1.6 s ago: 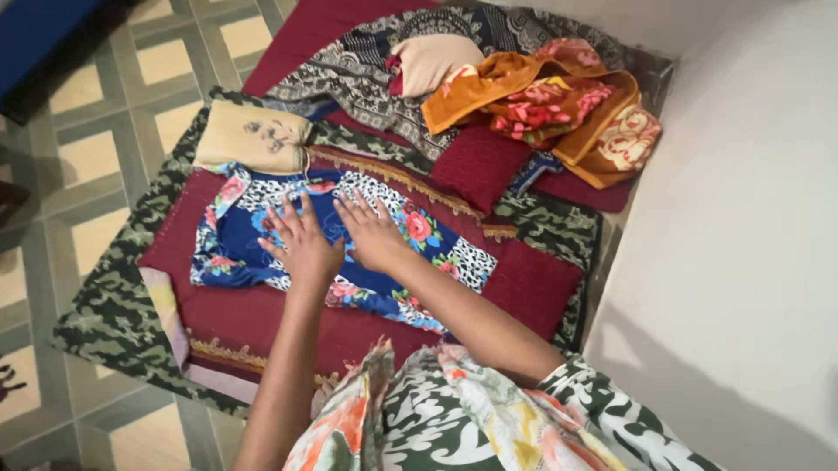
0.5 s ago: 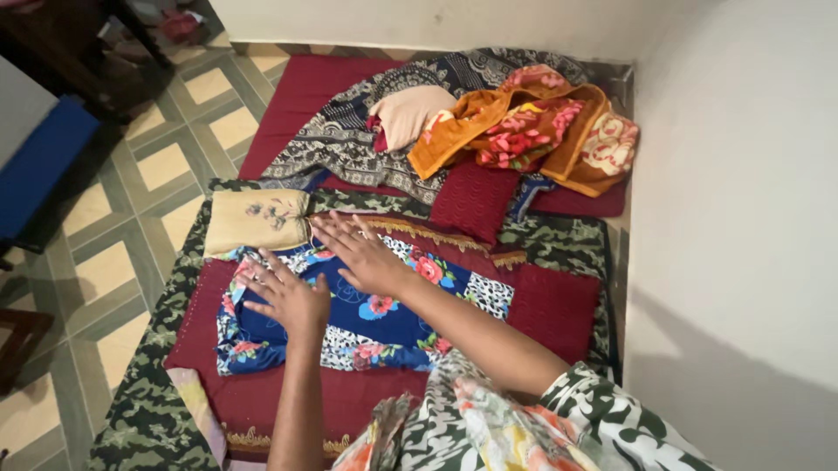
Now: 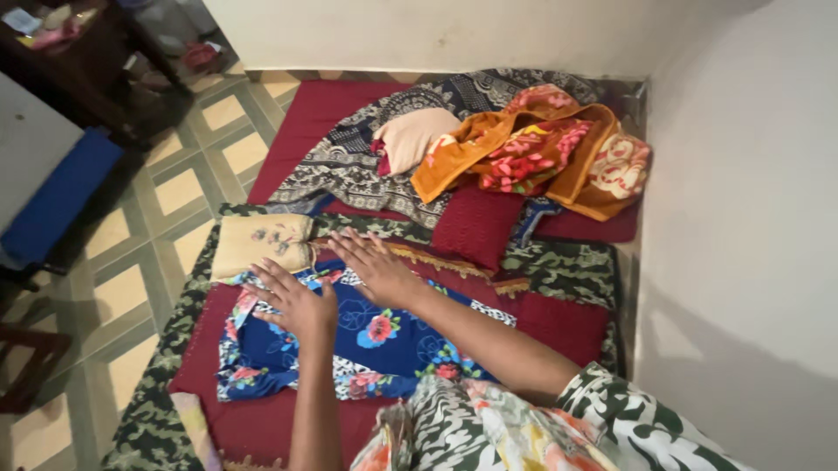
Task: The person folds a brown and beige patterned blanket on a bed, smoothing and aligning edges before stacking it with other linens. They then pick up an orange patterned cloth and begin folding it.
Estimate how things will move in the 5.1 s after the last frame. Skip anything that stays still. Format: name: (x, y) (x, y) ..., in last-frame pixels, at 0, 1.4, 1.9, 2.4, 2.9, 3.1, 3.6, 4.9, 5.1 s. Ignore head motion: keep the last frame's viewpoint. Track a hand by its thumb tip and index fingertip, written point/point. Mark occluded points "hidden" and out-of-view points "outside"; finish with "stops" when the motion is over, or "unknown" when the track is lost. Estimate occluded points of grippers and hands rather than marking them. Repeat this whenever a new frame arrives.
orange floral fleece blanket: (537, 152) (537, 152) (537, 152) (537, 152) (537, 152) (537, 152) (537, 152) (578, 98) (587, 75)
left hand: (329, 279)/(261, 260) (467, 269)/(418, 240) (488, 261)/(451, 232) (501, 270)/(459, 240) (519, 203)/(488, 176) (527, 159)/(498, 137) (538, 139)/(513, 118) (536, 84)/(523, 75) (527, 50)/(524, 42)
right hand: (353, 284)/(331, 240) (508, 284)/(489, 242) (521, 285)/(495, 250) (533, 270)/(515, 228) (528, 226)/(510, 192) (531, 199)/(518, 168) (535, 163)/(531, 140) (544, 89)/(530, 87) (553, 73)/(546, 51)

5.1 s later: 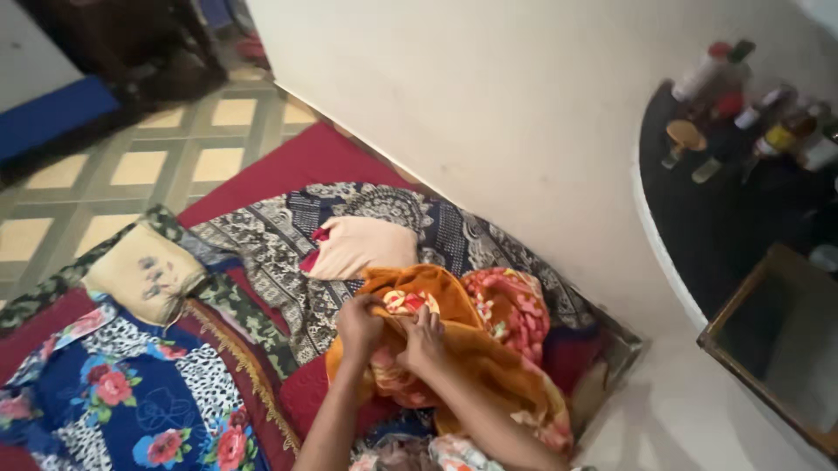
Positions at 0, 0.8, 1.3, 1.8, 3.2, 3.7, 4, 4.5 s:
orange floral fleece blanket: (458, 351) (405, 278) (307, 291) outside outside outside outside outside
left hand: (370, 313)/(377, 299) (255, 289)/(215, 295) outside outside outside outside outside outside
right hand: (398, 344)/(402, 318) (227, 247)/(228, 265) (251, 310)/(237, 288) outside outside outside outside outside

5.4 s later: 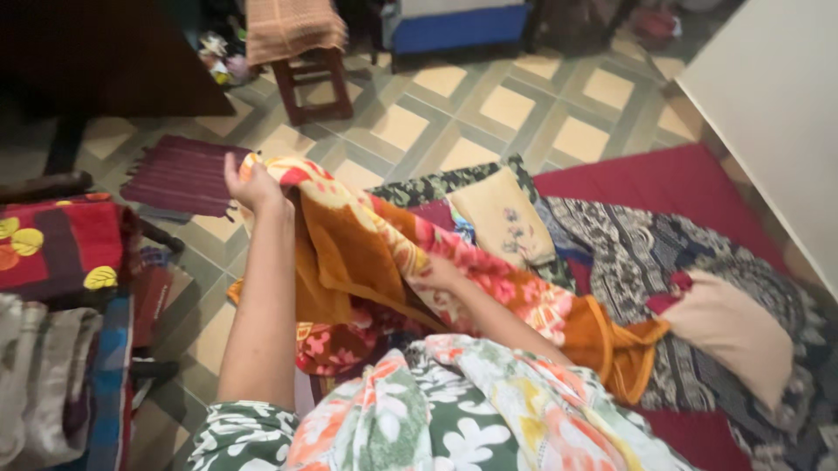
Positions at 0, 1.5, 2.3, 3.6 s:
orange floral fleece blanket: (399, 268) (448, 301) (482, 290) (446, 267)
left hand: (260, 165)/(231, 154) (400, 210)/(392, 191) (455, 241)/(447, 181) (417, 207)/(428, 190)
right hand: (412, 283)/(414, 265) (406, 243)/(415, 219) (448, 228)/(446, 202) (446, 212)/(426, 173)

